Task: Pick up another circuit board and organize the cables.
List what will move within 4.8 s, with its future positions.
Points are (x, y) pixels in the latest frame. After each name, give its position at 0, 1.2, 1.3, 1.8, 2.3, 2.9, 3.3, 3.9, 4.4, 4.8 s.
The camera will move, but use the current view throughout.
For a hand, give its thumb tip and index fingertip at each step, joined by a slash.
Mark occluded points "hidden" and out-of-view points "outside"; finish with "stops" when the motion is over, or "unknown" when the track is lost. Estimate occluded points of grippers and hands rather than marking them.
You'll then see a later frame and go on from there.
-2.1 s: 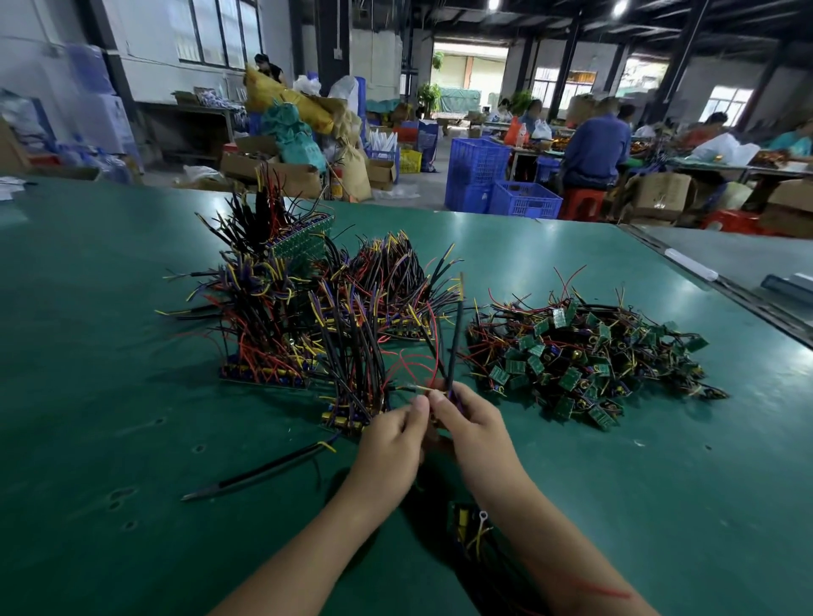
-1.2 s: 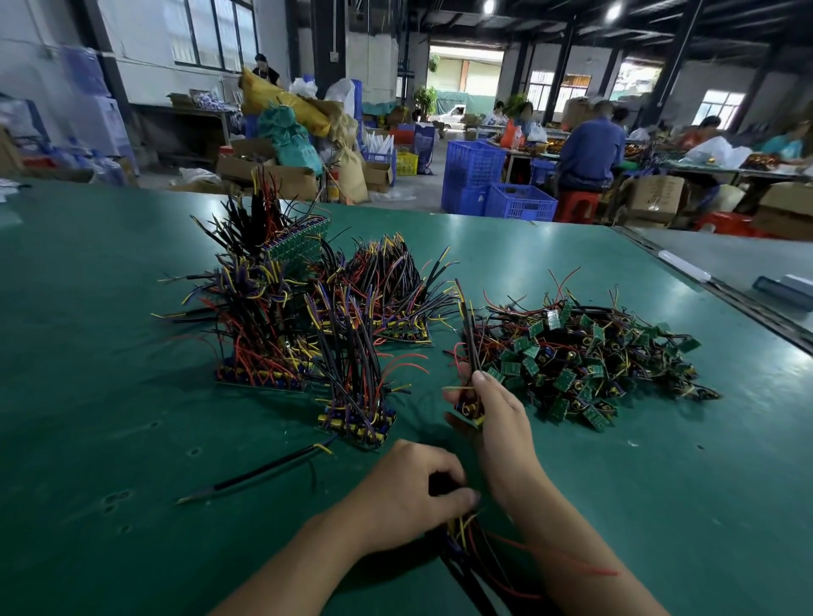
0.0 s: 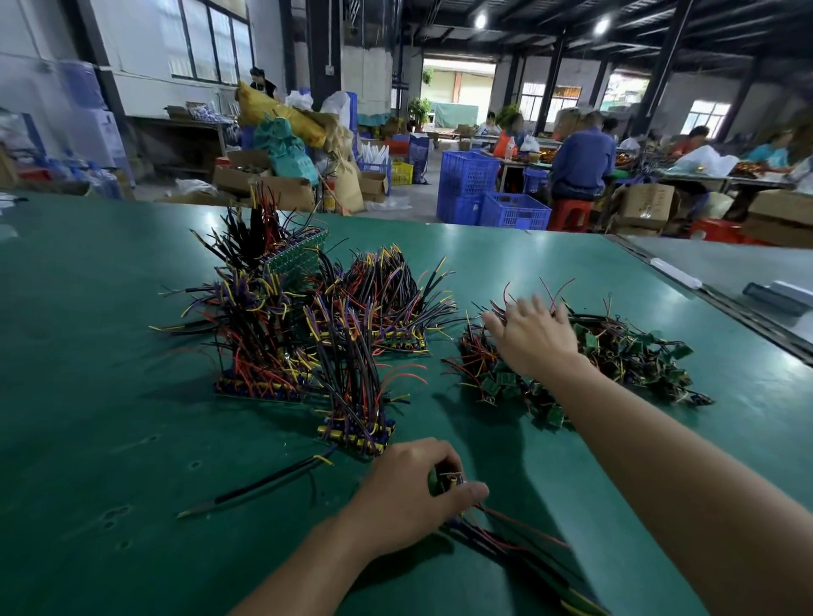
pair of small circuit boards with wires: (451, 489) (444, 442) (450, 440) (449, 444) (440, 426) (439, 442) (428, 434) (446, 420) (450, 419) (438, 431)
left hand: (486, 482)/(459, 476) (450, 434)/(434, 419) (462, 442)/(451, 409) (445, 430)/(443, 428) (417, 419)/(405, 430) (435, 432)/(424, 425) (431, 426)/(419, 430) (437, 409)/(435, 436) (445, 432)/(446, 444) (434, 404)/(458, 448)
right hand: (488, 313)/(506, 308) (463, 414)/(471, 434) (464, 412)/(474, 429) (470, 398)/(466, 419) (451, 415)/(481, 403) (448, 419)/(461, 398) (430, 419)/(455, 461) (457, 405)/(446, 445) (463, 402)/(455, 447) (434, 422)/(441, 457)

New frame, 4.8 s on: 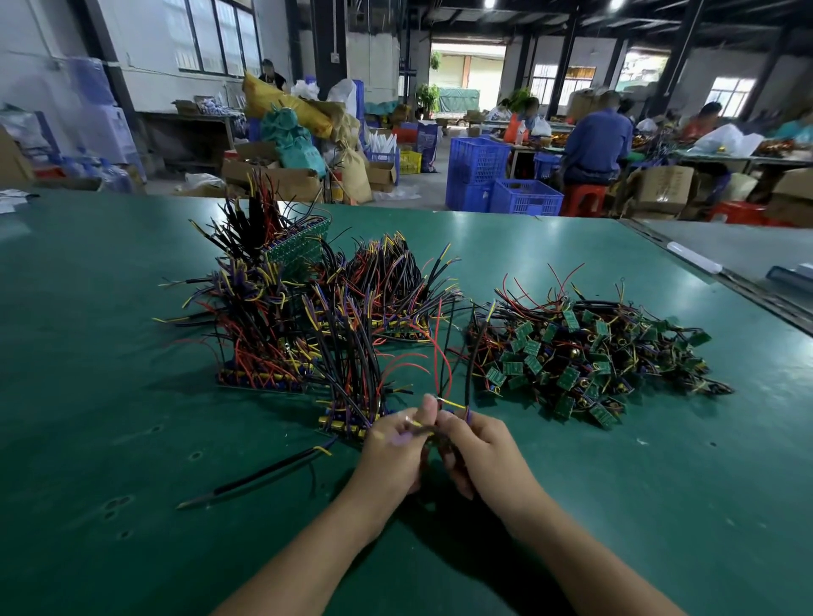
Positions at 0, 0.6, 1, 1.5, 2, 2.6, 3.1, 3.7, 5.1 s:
pair of small circuit boards with wires: (438, 422) (443, 424) (447, 424) (440, 422) (443, 424) (445, 427) (434, 429) (438, 445) (476, 418)
left hand: (436, 394)/(460, 439) (441, 424)/(464, 456) (440, 406)/(447, 439) (416, 402)/(414, 433) (427, 398)/(450, 433) (428, 398)/(407, 443) (424, 399)/(435, 406) (439, 414)/(436, 412) (376, 376)/(427, 394)
right hand: (436, 412)/(443, 448) (447, 404)/(439, 436) (461, 395)/(461, 439) (452, 406)/(440, 404) (446, 412)/(428, 405) (440, 420)/(442, 389) (428, 447)/(423, 388) (409, 472)/(412, 409) (485, 436)/(466, 407)

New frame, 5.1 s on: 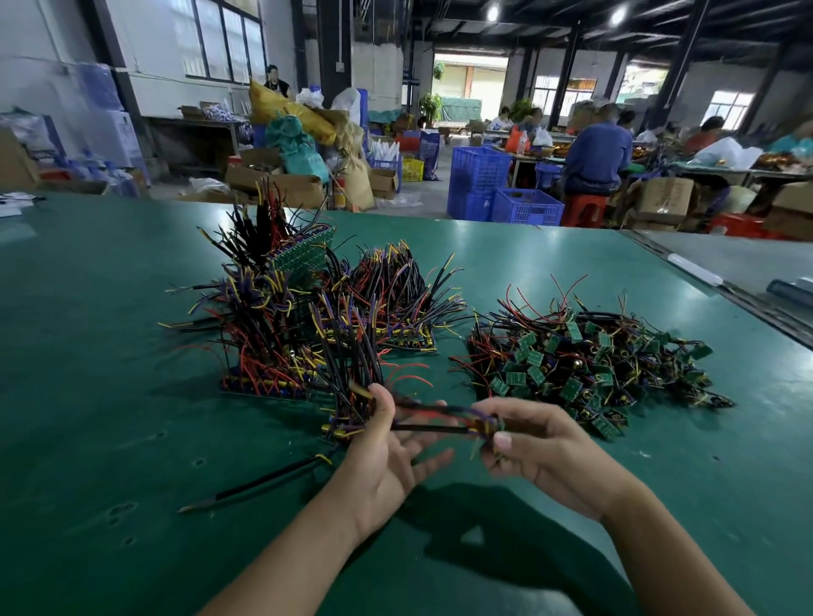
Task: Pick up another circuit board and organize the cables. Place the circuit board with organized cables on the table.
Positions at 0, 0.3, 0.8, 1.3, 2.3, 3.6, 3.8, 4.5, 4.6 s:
pair of small circuit boards with wires: (480, 429) (570, 296) (536, 321) hidden hidden hidden hidden hidden hidden
circuit board panel with long black cable: (347, 422) (347, 422) (347, 422) (347, 422) (382, 431) (429, 424) (437, 427) (433, 438) (428, 442)
left hand: (381, 386)/(431, 405) (378, 384)/(434, 412) (394, 389)/(435, 419) (440, 418)/(445, 441) (348, 404)/(344, 444) (371, 381)/(406, 412) (400, 413)/(423, 414) (418, 414)/(437, 423) (412, 410)/(434, 430)
right hand: (490, 448)/(471, 418) (581, 311)/(565, 281) (525, 323)/(527, 336) (501, 322)/(507, 317) (402, 438)/(413, 430) (448, 406)/(421, 398) (454, 406)/(423, 401) (443, 412)/(419, 410) (436, 416)/(414, 416)

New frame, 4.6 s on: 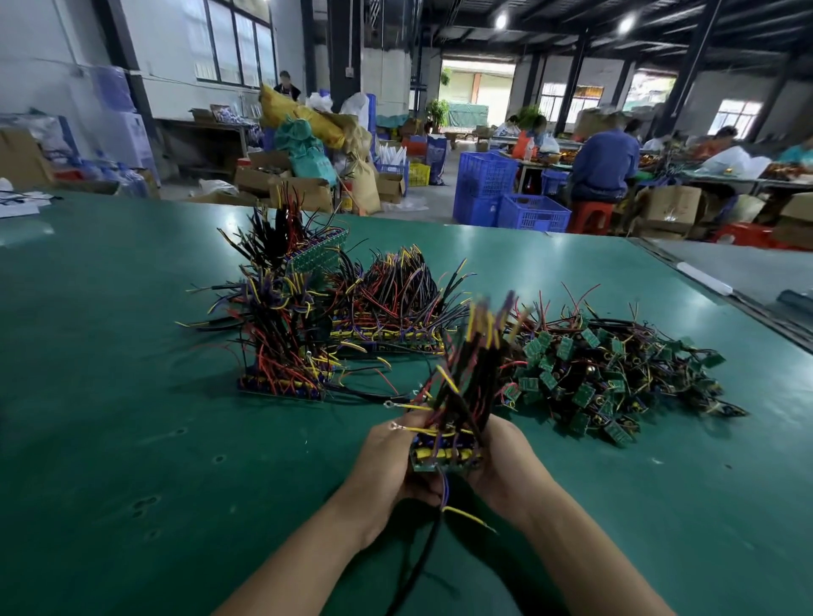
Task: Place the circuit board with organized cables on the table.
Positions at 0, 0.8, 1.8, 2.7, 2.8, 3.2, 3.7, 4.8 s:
circuit board panel with long black cable: (445, 445) (438, 448) (399, 421) (382, 409) (386, 410) (399, 420) (427, 428) (431, 433)
circuit board strip with wires: hidden hidden (482, 411) (443, 426) (442, 429) stops
left hand: (428, 412)/(450, 432) (415, 417)/(442, 440) (400, 394)/(398, 430) (361, 390)/(368, 426) (365, 392)/(374, 423) (382, 392)/(410, 418) (419, 402)/(448, 400) (411, 401)/(433, 428)
right hand: (451, 419)/(430, 418) (453, 416)/(430, 433) (463, 406)/(458, 413) (451, 407)/(462, 445) (457, 404)/(468, 418) (413, 419)/(425, 396) (434, 398)/(454, 388) (437, 404)/(449, 396)

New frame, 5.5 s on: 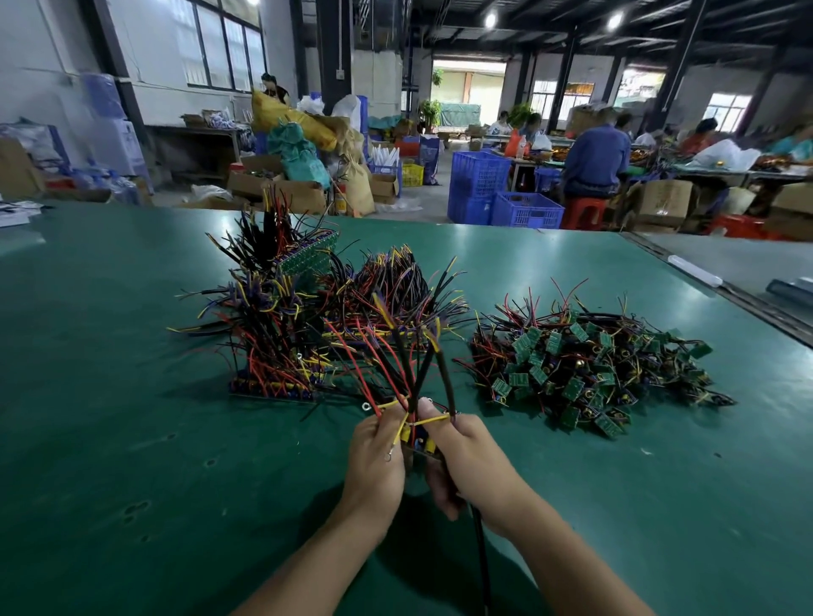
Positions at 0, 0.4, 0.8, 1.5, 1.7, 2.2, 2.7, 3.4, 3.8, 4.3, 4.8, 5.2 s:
circuit board panel with long black cable: (420, 438) (418, 438) (418, 438) (471, 410) (472, 411) (449, 410) (433, 400) (421, 411) (424, 413) (427, 418) (427, 429) (428, 432)
short circuit board piece with wires: hidden hidden hidden (351, 424) (354, 429) (369, 422) hidden hidden hidden hidden hidden hidden
left hand: (406, 391)/(417, 428) (403, 403)/(433, 424) (393, 404)/(428, 427) (352, 394)/(348, 433) (357, 406)/(340, 427) (371, 418)/(372, 387) (426, 405)/(429, 404) (405, 402)/(410, 411) (421, 407)/(426, 412) (444, 409)/(436, 455) (433, 402)/(411, 461) (433, 403)/(414, 459)
right hand: (416, 401)/(438, 470) (415, 409)/(424, 467) (418, 409)/(420, 475) (472, 384)/(462, 441) (470, 390)/(456, 431) (455, 381)/(456, 402) (422, 405)/(442, 375) (445, 385)/(442, 408) (422, 402)/(429, 421) (425, 403)/(419, 441) (430, 390)/(434, 459) (425, 404)/(450, 464)

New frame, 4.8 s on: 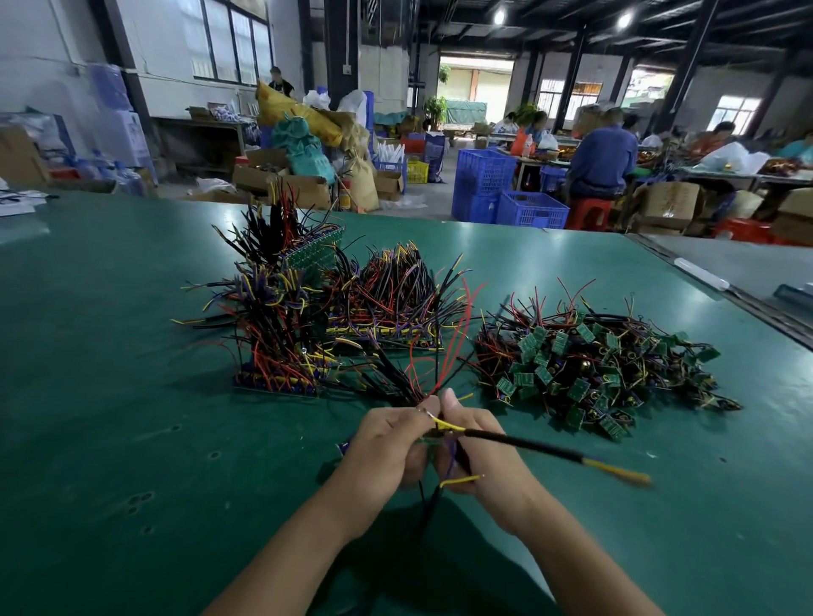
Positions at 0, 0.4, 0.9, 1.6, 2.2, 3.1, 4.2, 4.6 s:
circuit board panel with long black cable: (433, 427) (435, 430) (434, 429) (427, 430) (434, 422) (424, 406) (429, 430) (420, 442)
left hand: (440, 400)/(417, 459) (440, 401)/(420, 457) (430, 404)/(399, 461) (427, 406)/(399, 459) (426, 390)/(405, 453) (401, 383)/(405, 418) (391, 372)/(384, 433) (399, 387)/(381, 431)
right hand: (437, 388)/(440, 458) (431, 402)/(456, 463) (435, 405)/(438, 454) (434, 413)/(420, 471) (449, 393)/(463, 454) (475, 373)/(453, 376) (423, 477)/(412, 429) (423, 479)/(407, 476)

